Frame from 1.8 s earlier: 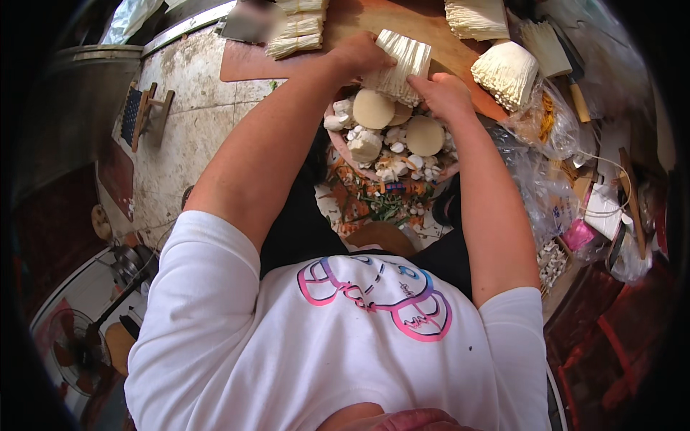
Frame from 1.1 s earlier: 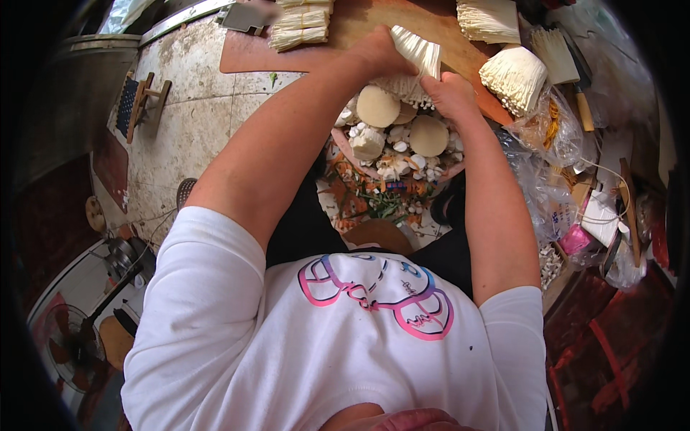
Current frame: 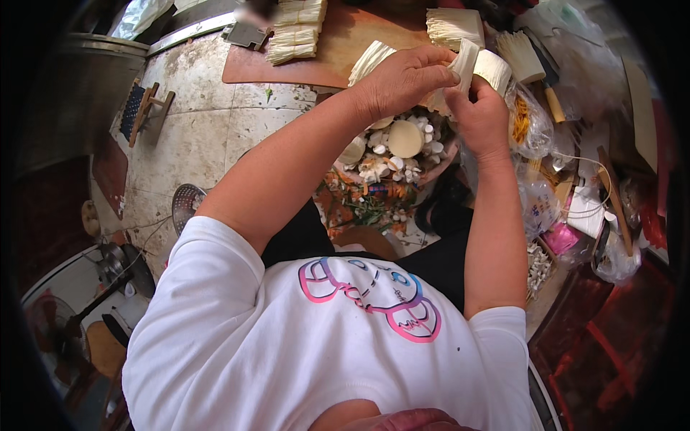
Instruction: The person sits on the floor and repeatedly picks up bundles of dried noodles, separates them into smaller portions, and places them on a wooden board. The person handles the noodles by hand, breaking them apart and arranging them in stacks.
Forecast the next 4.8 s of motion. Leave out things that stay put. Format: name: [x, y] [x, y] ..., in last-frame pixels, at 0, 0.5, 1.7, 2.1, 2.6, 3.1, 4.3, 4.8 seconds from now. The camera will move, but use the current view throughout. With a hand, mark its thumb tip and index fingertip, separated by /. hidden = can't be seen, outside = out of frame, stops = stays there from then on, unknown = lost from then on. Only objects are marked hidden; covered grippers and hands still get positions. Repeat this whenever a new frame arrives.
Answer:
small enoki mushroom bundle: [457, 75] [406, 86] [407, 125] [420, 112] [419, 122] [418, 124] [422, 99] [403, 82]
left hand: [453, 77]/[456, 66] [415, 84]/[430, 91] [445, 137]/[438, 135] [441, 130]/[438, 123] [447, 127]/[446, 135] [441, 121]/[447, 139] [426, 119]/[419, 98] [423, 102]/[418, 106]
right hand: [449, 89]/[451, 81] [438, 98]/[441, 90] [425, 110]/[426, 91] [438, 99]/[440, 86] [442, 87]/[437, 81] [445, 80]/[435, 73] [418, 94]/[421, 81] [429, 78]/[425, 62]

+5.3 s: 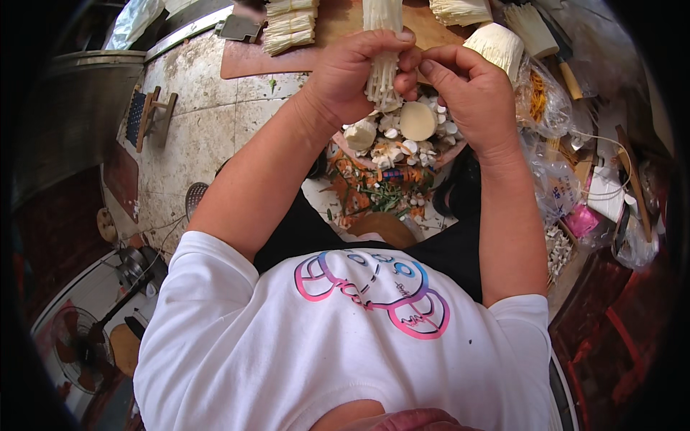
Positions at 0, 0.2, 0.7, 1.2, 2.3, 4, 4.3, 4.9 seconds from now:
small enoki mushroom bundle: [383, 52] [391, 53] [404, 57] [373, 50] [422, 84] [290, 51] [291, 46] [293, 38]
yellow rubber band: hidden hidden [450, 65] [418, 61] [428, 81] hidden hidden hidden
left hand: [399, 35]/[409, 47] [405, 41]/[408, 57] [423, 46]/[424, 58] [403, 36]/[406, 37] [415, 110]/[413, 86] [290, 57]/[289, 49] [287, 46]/[288, 42] [285, 41]/[287, 37]
right hand: [424, 65]/[422, 63] [427, 68]/[425, 66] [473, 55]/[459, 55] [431, 71]/[394, 58] [425, 94]/[425, 72] [409, 112]/[404, 94] [404, 120]/[400, 101] [405, 132]/[401, 112]

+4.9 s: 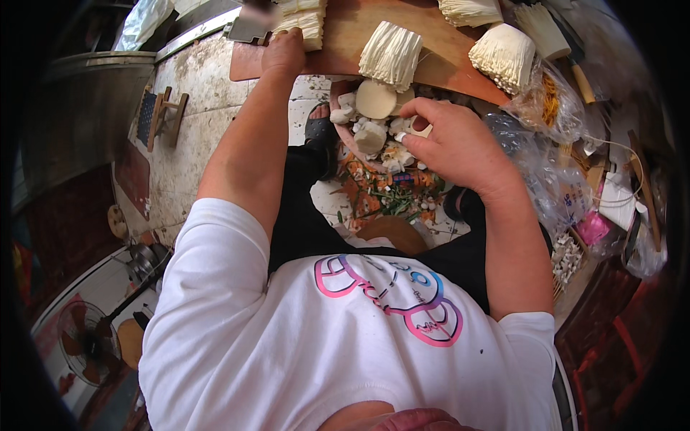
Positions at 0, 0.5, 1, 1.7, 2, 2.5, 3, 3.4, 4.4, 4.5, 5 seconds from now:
large enoki mushroom clump: [390, 55] [390, 55] [395, 57] [429, 43] [442, 54] [433, 59] [374, 45] [404, 68] [403, 47] stops
small enoki mushroom bundle: hidden hidden hidden hidden hidden hidden [478, 78] [486, 76] [437, 80] [441, 82] [444, 97]
left hand: [294, 43]/[296, 39] [298, 50]/[296, 46] [398, 47]/[367, 32] [428, 44]/[423, 29] [448, 65]/[432, 27] [438, 74]/[434, 33] [384, 57]/[364, 25] [432, 41]/[407, 18] [454, 52]/[468, 79] [455, 57]/[471, 86] [462, 64]/[470, 86]
right hand: [414, 137]/[410, 117] [414, 144]/[414, 120] [427, 125]/[427, 106] [451, 64]/[468, 49] [439, 81]/[449, 71] [451, 88]/[455, 84] [473, 89]/[473, 90] [480, 84]/[467, 79] [486, 75]/[479, 60] [483, 77]/[475, 59] [471, 81]/[471, 73]

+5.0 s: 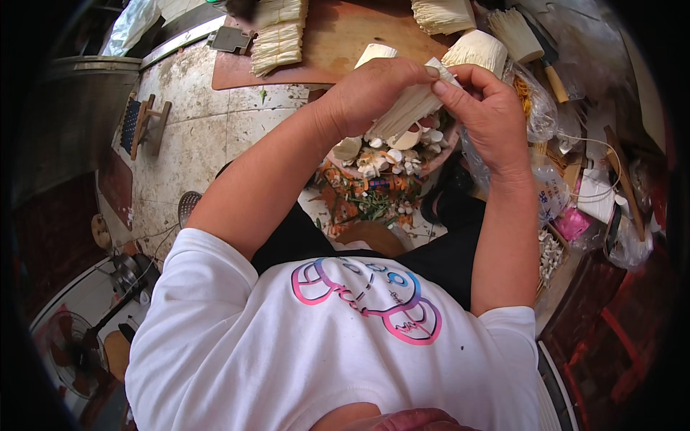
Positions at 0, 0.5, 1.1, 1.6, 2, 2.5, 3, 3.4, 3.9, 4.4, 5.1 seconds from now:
small enoki mushroom bundle: [413, 101] [415, 91] [417, 89] [425, 74] [436, 74] [430, 80] [406, 97] [406, 110] [412, 117] [406, 108] [421, 103]
left hand: [430, 70]/[438, 91] [436, 76]/[440, 83] [435, 71]/[439, 77] [427, 82]/[421, 72] [425, 85]/[422, 74] [416, 94]/[425, 64] [428, 98]/[425, 66] [438, 116]/[437, 120] [447, 115]/[448, 122] [443, 119]/[444, 115] [430, 121]/[425, 92]
right hand: [438, 85]/[439, 78] [443, 72]/[444, 63] [442, 77]/[443, 65] [438, 81]/[435, 75] [438, 76]/[428, 74] [439, 71]/[427, 68] [436, 75]/[428, 68] [429, 92]/[424, 80] [430, 91]/[425, 81] [430, 85]/[424, 71] [432, 94]/[431, 88]

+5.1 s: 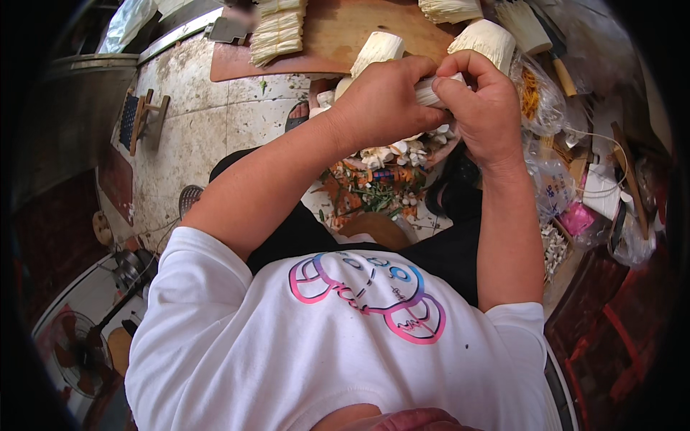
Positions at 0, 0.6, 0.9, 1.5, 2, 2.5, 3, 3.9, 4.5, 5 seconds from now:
small enoki mushroom bundle: [429, 93] [434, 86] [415, 112] [420, 109] [423, 99] [401, 68] [393, 56] [390, 57] [391, 53] [411, 88]
yellow rubber band: hidden hidden hidden hidden hidden hidden hidden [424, 75] [437, 59] [420, 83]
left hand: [439, 112]/[434, 81] [456, 112]/[448, 104] [448, 110]/[448, 123] [455, 114]/[456, 120] [454, 115]/[454, 117] [422, 59]/[430, 65] [419, 47]/[420, 55] [411, 54]/[414, 52] [414, 67]/[414, 66] [415, 121]/[417, 109]
right hand: [441, 84]/[440, 77] [449, 65]/[446, 55] [448, 83]/[440, 60] [438, 83]/[436, 67] [434, 78]/[432, 62] [459, 56]/[445, 50] [435, 70]/[433, 67] [442, 78]/[414, 77] [432, 63]/[429, 37] [413, 96]/[414, 71]

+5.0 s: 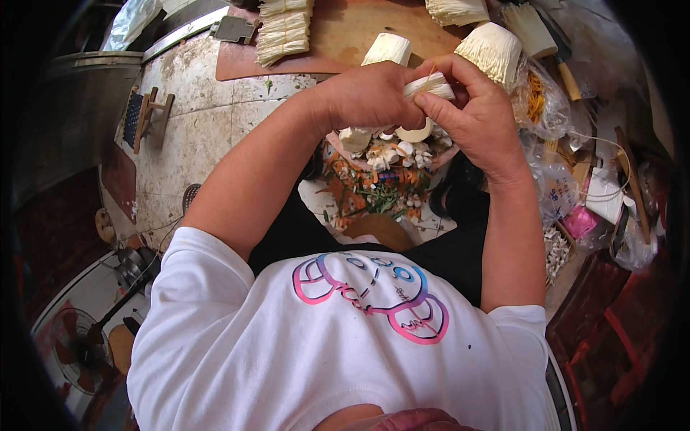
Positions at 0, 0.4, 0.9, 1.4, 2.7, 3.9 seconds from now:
small enoki mushroom bundle: [418, 91] [424, 93] [423, 92] [421, 82] [287, 62] [289, 60]
left hand: [422, 124]/[424, 112] [430, 135]/[425, 94] [433, 126]/[424, 86] [428, 111]/[420, 80] [286, 73]/[278, 58] [293, 46]/[290, 44]
right hand: [421, 99]/[422, 74] [423, 104]/[424, 81] [433, 104]/[421, 84] [437, 86]/[432, 75] [411, 99]/[414, 78] [406, 111]/[406, 92]

